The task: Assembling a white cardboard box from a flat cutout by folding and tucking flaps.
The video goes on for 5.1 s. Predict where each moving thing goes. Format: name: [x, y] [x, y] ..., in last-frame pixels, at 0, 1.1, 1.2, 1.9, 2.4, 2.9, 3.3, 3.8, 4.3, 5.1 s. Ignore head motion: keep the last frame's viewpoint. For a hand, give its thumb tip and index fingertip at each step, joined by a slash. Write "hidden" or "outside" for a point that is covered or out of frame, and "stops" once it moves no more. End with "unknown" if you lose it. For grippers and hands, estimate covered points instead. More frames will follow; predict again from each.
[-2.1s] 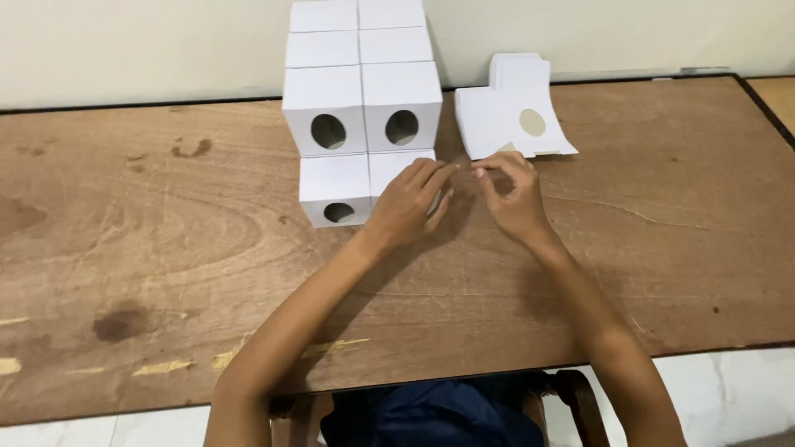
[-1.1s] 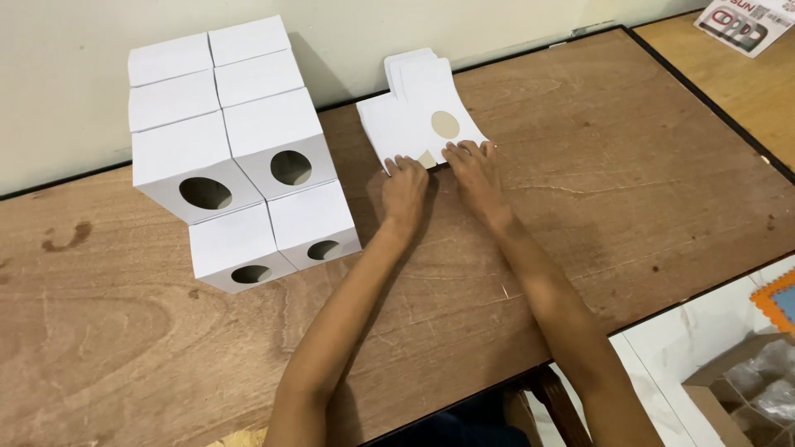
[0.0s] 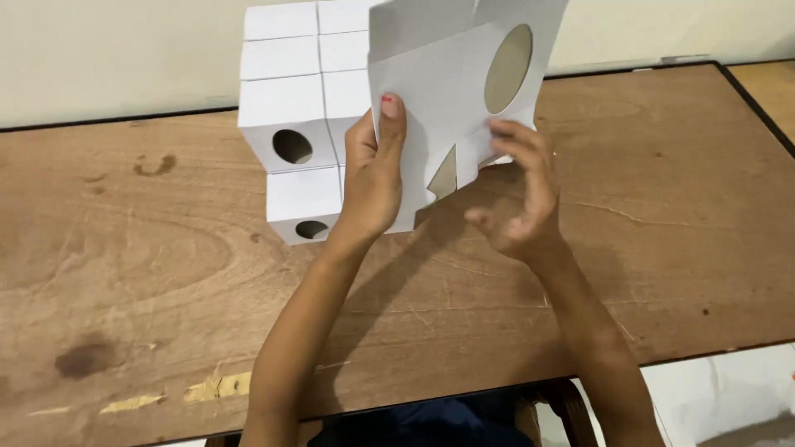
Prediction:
white cardboard box cutout: [453, 99] [316, 198] [327, 198] [294, 141] [282, 158] [287, 160] [279, 114] [244, 74] [241, 77] [237, 138]
left hand: [397, 102]/[421, 125] [372, 248]/[286, 71] [372, 246]/[288, 62] [271, 139]/[308, 110] [214, 114]/[245, 156] [214, 117]/[248, 162] [208, 121]/[243, 167] [222, 112]/[229, 169] [189, 107]/[220, 166] [310, 155]/[240, 55]
right hand: [461, 222]/[492, 141] [397, 218]/[422, 120] [399, 215]/[421, 117] [381, 139]/[413, 95] [479, 71]/[454, 84] [504, 59]/[503, 105] [496, 63]/[500, 121] [486, 67]/[490, 132] [467, 82]/[499, 145] [394, 160]/[379, 83]

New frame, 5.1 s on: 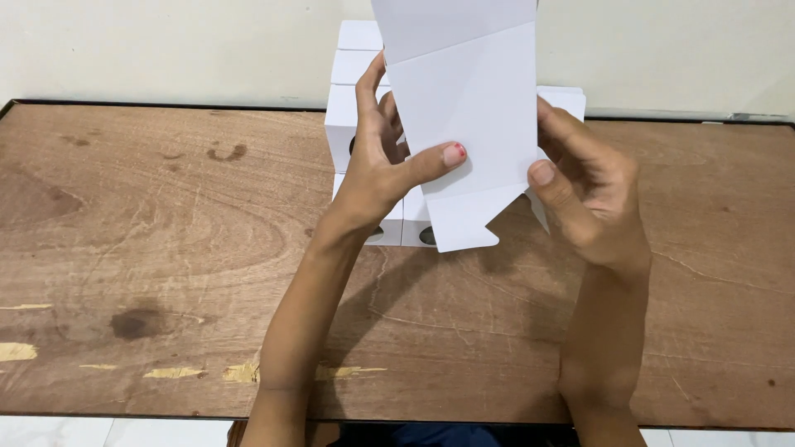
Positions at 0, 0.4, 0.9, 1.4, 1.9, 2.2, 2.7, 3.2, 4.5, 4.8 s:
white cardboard box cutout: [470, 118] [464, 118] [452, 136] [458, 135] [562, 95] [593, 88] [586, 119] [473, 79] [510, 183] [506, 185]
left hand: [456, 149]/[390, 49] [450, 164]/[402, 49] [438, 161]/[403, 47] [389, 73]/[458, 78] [520, 212]/[486, 76] [475, 173]/[495, 110] [460, 191]/[401, 75] [425, 120]/[406, 110] [494, 185]/[486, 196] [492, 185]/[486, 199]
right hand: [534, 166]/[528, 92] [544, 169]/[542, 89] [520, 196]/[521, 118] [482, 252]/[501, 145] [604, 118]/[658, 55] [610, 120]/[652, 114] [541, 135]/[581, 108] [484, 161]/[558, 167] [505, 187]/[512, 196] [522, 188]/[530, 204]

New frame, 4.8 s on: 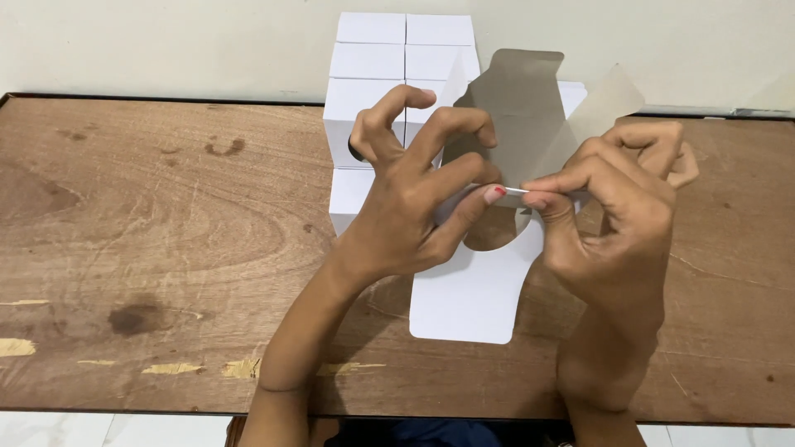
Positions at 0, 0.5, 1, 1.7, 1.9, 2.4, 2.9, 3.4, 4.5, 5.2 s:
white cardboard box cutout: [509, 180] [527, 142] [509, 186] [498, 250] [502, 239] [549, 130] [573, 92] [574, 94] [599, 100] [562, 76]
left hand: [495, 180]/[488, 194] [491, 183]/[471, 184] [465, 185]/[427, 204] [453, 219]/[425, 253] [459, 209]/[426, 237] [494, 215]/[461, 69] [467, 132]/[485, 126] [459, 113]/[487, 156] [491, 155]/[502, 177] [509, 154]/[476, 140]
right hand: [525, 184]/[534, 200] [541, 166]/[536, 185] [588, 170]/[558, 209] [590, 246]/[570, 215] [619, 206]/[596, 219] [700, 156]/[696, 153] [659, 177]/[678, 176] [650, 170]/[695, 140] [573, 217]/[578, 220] [562, 172]/[575, 165]

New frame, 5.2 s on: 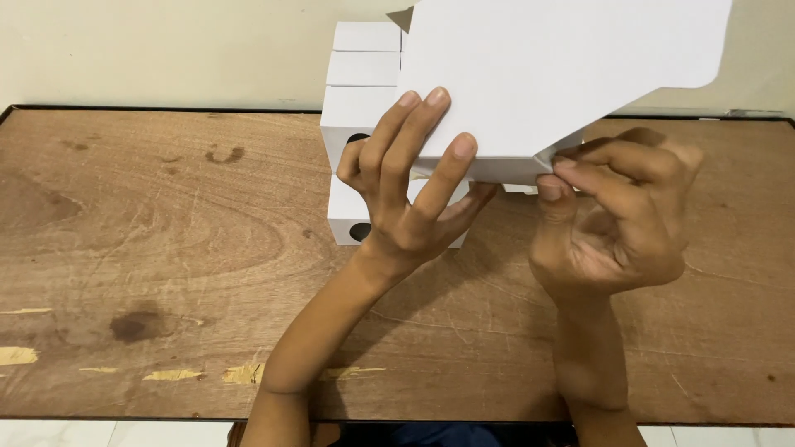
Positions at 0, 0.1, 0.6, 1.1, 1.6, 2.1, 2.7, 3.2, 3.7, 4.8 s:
white cardboard box cutout: [547, 81] [549, 86] [534, 81] [536, 84] [570, 113] [576, 117] [548, 91] [512, 85] [563, 90] [574, 117]
left hand: [499, 157]/[465, 144] [499, 159]/[468, 147] [497, 156]/[446, 141] [489, 153]/[418, 148] [440, 151]/[445, 160] [498, 181]/[441, 154] [499, 163]/[416, 135] [494, 154]/[399, 124] [505, 165]/[444, 150] [503, 190]/[457, 132]
right hand: [550, 174]/[563, 166] [547, 172]/[562, 172] [544, 169]/[556, 173] [536, 173]/[541, 195] [515, 214]/[596, 146] [500, 238]/[606, 166] [536, 196]/[532, 212] [517, 196]/[533, 189] [526, 207]/[550, 206] [628, 242]/[730, 198]

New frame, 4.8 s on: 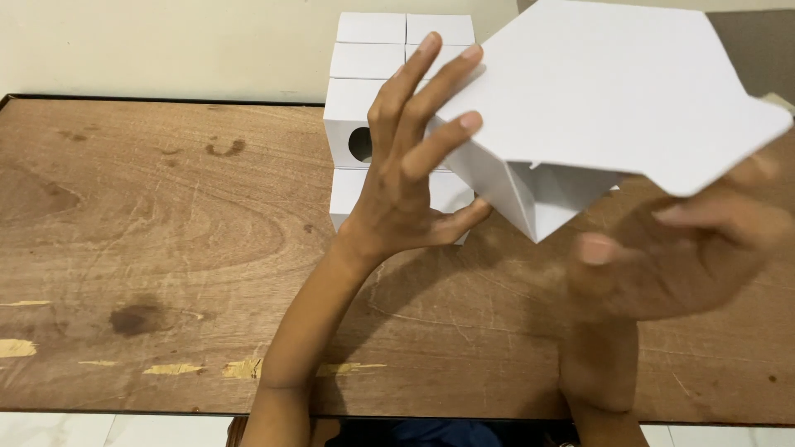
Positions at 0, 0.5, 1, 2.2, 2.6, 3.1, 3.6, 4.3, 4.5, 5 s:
white cardboard box cutout: [590, 112] [566, 154] [491, 173] [469, 152] [460, 152] [455, 152] [441, 143] [442, 141] [450, 147] [469, 184]
left hand: [512, 187]/[469, 126] [508, 273]/[499, 113] [447, 143]/[464, 111] [436, 172]/[485, 158] [448, 157]/[470, 146] [428, 149]/[448, 133] [396, 152]/[430, 133] [385, 158]/[427, 130] [422, 147]/[447, 132] [458, 162]/[481, 149]
right hand: [639, 241]/[750, 197] [648, 117]/[674, 104] [528, 159]/[527, 134] [546, 132]/[543, 117] [537, 143]/[542, 137] [525, 141]/[532, 140] [522, 150]/[526, 133] [527, 159]/[532, 147] [529, 152]/[537, 156] [545, 161]/[567, 209]

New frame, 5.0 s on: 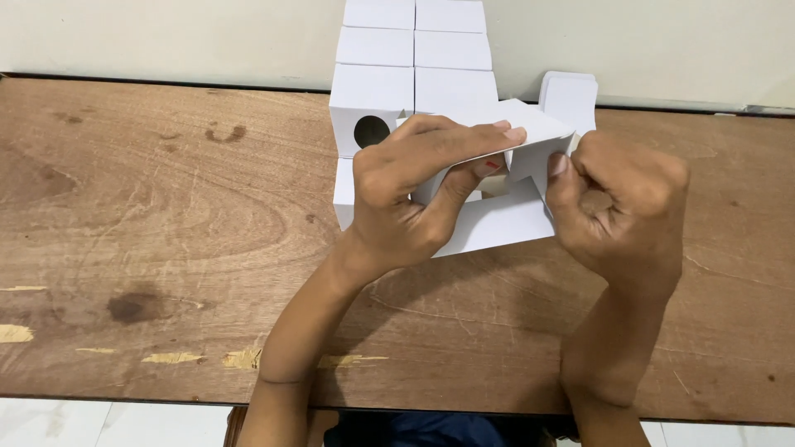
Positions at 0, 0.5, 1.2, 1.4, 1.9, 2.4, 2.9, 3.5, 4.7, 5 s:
white cardboard box cutout: [487, 176] [492, 181] [463, 147] [461, 145] [500, 193] [540, 174] [542, 108] [500, 109] [473, 122] [470, 115]
left hand: [477, 154]/[505, 141] [491, 166]/[516, 153] [426, 131]/[438, 104] [425, 130]/[433, 101] [492, 176]/[518, 163] [506, 154]/[434, 51] [492, 135]/[449, 85] [509, 150]/[482, 98] [488, 126]/[458, 125] [509, 143]/[473, 133]
right hand: [566, 155]/[587, 205] [588, 154]/[575, 177] [549, 169]/[557, 194] [539, 180]/[554, 201] [534, 183]/[542, 112] [595, 143]/[564, 119] [585, 133]/[627, 75] [528, 154]/[534, 129] [462, 237]/[506, 153] [478, 220]/[495, 178]

